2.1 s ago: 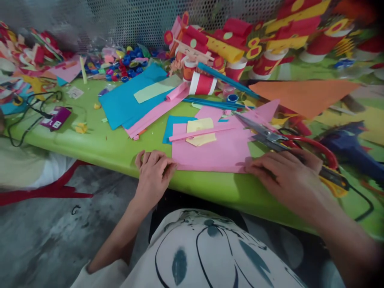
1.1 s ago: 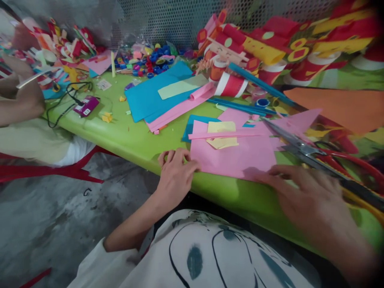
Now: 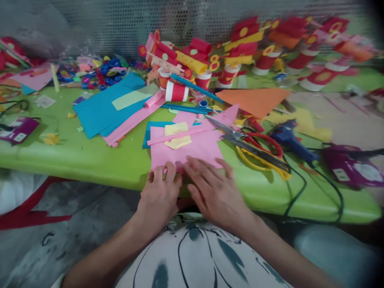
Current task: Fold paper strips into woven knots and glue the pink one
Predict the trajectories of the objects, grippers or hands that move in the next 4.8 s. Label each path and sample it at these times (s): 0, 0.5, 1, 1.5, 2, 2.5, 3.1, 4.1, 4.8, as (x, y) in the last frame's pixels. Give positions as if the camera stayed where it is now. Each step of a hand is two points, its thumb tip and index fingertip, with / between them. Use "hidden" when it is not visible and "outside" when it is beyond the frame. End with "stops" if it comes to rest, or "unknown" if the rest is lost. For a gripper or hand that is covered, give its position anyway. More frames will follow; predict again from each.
pink paper sheet: (186, 150) (186, 151) (186, 152) (188, 153) (189, 148) (188, 142) (186, 143) (182, 153) (186, 154)
yellow and black utility knife: (258, 154) (258, 154) (258, 154) (258, 154) (258, 154) (258, 154) (253, 147) (230, 192) (232, 196)
left hand: (183, 191)/(179, 171) (184, 196)/(185, 166) (172, 194)/(168, 166) (157, 190)/(146, 160) (192, 167)/(193, 167) (189, 159)/(188, 161) (187, 161)/(207, 161) (189, 177)/(206, 171) (196, 176)/(210, 164)
right hand: (191, 185)/(184, 168) (200, 187)/(200, 165) (210, 185)/(210, 164) (208, 184)/(207, 164) (234, 174)/(235, 162) (267, 163)/(270, 152) (268, 164)/(269, 155) (247, 205)/(241, 191) (247, 212)/(240, 197)

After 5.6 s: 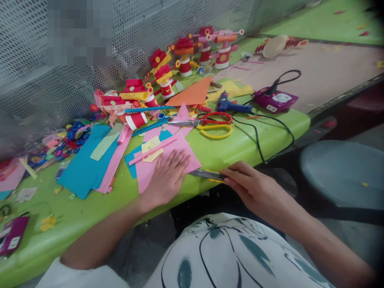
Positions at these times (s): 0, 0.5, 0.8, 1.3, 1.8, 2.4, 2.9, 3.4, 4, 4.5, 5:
pink paper sheet: (169, 162) (180, 159) (179, 159) stops
yellow and black utility knife: (212, 176) (222, 162) (221, 162) (217, 167) (206, 175) (208, 174) (210, 173) (198, 181) (192, 184) (194, 183) (187, 188)
left hand: (187, 172)/(192, 157) (189, 162)/(196, 149) (186, 170)/(196, 158) (187, 174)/(199, 159) (186, 171)/(198, 159) (173, 177)/(186, 167) (172, 184)/(184, 170) stops
right hand: (225, 178)/(217, 171) (236, 165)/(228, 158) (235, 164)/(227, 158) (233, 170)/(224, 165) (222, 177)/(214, 170) (224, 175)/(216, 169) (223, 174)/(216, 169) (212, 182)/(204, 176) (205, 186)/(197, 179) (208, 186)/(200, 177) (201, 191)/(192, 183)

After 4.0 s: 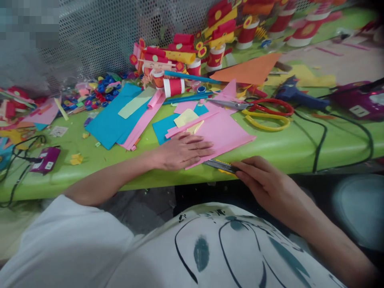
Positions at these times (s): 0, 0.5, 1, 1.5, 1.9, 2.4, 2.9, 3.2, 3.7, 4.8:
pink paper sheet: (215, 137) (215, 137) (215, 137) (214, 137) (210, 137) (204, 132) stops
yellow and black utility knife: (224, 167) (227, 167) (218, 170) (204, 176) (279, 151) (262, 114) (277, 101) (275, 106) (297, 108) (297, 108)
pink paper strip: (192, 123) (192, 123) (192, 123) (192, 123) (192, 123) (192, 123) (194, 119) (187, 112) hidden (225, 72)
pink paper strip: hidden hidden hidden hidden (223, 149) (239, 170) (188, 124) (180, 118) hidden hidden
left hand: (200, 160)/(215, 152) (200, 160)/(214, 153) (201, 160)/(215, 151) (200, 159)/(215, 152) (202, 161)/(209, 146) (197, 148)/(203, 150) (175, 127)/(175, 123) (174, 121)/(170, 122) unknown
right hand: (240, 174)/(229, 165) (244, 174)/(233, 164) (232, 177)/(222, 167) (223, 180)/(213, 172) (297, 164)/(287, 153) (286, 119)/(279, 114) (298, 102)/(294, 99) (298, 103)/(296, 101) (230, 137)/(219, 141) (212, 84)/(211, 95)

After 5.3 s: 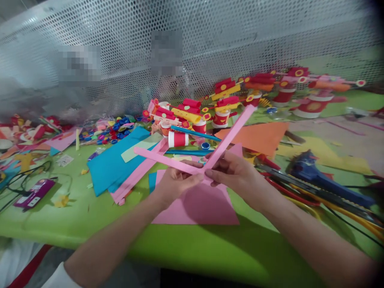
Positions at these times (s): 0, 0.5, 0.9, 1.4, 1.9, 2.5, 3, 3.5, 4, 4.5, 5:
pink paper strip: (229, 139) (213, 146) (207, 149) (209, 142) (208, 144) (206, 144) (204, 142) (201, 141) (201, 139) stops
pink paper strip: (170, 162) (164, 174) (164, 175) (159, 175) (160, 174) (163, 171) (161, 167) (157, 169) stops
left hand: (208, 177)/(204, 168) (210, 181)/(204, 177) (207, 180)/(202, 181) (204, 177)/(197, 179) (204, 176)/(198, 178) (201, 174)/(199, 175) (201, 173)/(203, 179) stops
right hand: (203, 171)/(207, 164) (202, 172)/(205, 169) (203, 168)/(207, 176) (205, 168)/(206, 173) (204, 170)/(204, 172) (201, 173)/(204, 174) (199, 173)/(202, 171) (201, 173)/(200, 166) stops

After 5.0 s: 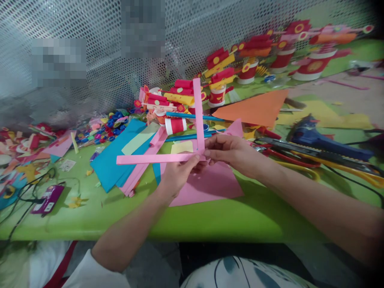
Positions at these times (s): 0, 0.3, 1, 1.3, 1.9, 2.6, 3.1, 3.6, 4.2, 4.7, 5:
pink paper strip: (199, 118) (201, 114) (236, 146) (204, 109) (226, 204) (205, 202) (202, 197) (204, 199) (194, 194) (188, 198) (189, 200)
pink paper strip: (158, 159) (159, 158) (163, 157) (163, 157) (162, 158) (161, 161) (160, 165) (163, 151) (164, 148) (169, 145) (172, 142)
right hand: (204, 155)/(204, 148) (202, 158)/(203, 151) (201, 157)/(205, 157) (201, 158)/(202, 155) (203, 154)/(199, 155) (204, 152)/(199, 149) (200, 157)/(203, 159) (202, 152)/(207, 159) (204, 149)/(207, 159) (201, 156)/(204, 164) (202, 155)/(207, 163)

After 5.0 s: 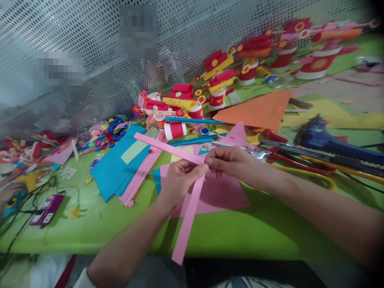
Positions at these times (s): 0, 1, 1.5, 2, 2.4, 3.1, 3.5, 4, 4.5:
pink paper strip: (190, 213) (185, 201) (193, 206) (204, 216) (202, 212) (191, 207) (185, 205) (186, 207) (180, 203)
pink paper strip: (170, 150) (168, 146) (160, 149) (163, 154) (254, 224) (281, 198) (276, 218) (255, 201) (251, 207)
left hand: (209, 164)/(208, 169) (206, 164)/(203, 162) (203, 166)/(204, 162) (203, 160)/(202, 160) (206, 162)/(203, 165) (203, 160)/(201, 167) (204, 165)/(204, 170) (206, 166)/(207, 170) (205, 170)/(204, 177)
right hand: (202, 163)/(208, 170) (201, 164)/(204, 164) (201, 161)/(209, 165) (205, 162)/(214, 167) (204, 164)/(215, 169) (205, 163)/(208, 169) (209, 166)/(220, 178) (208, 169)/(213, 177) (205, 168)/(209, 170)

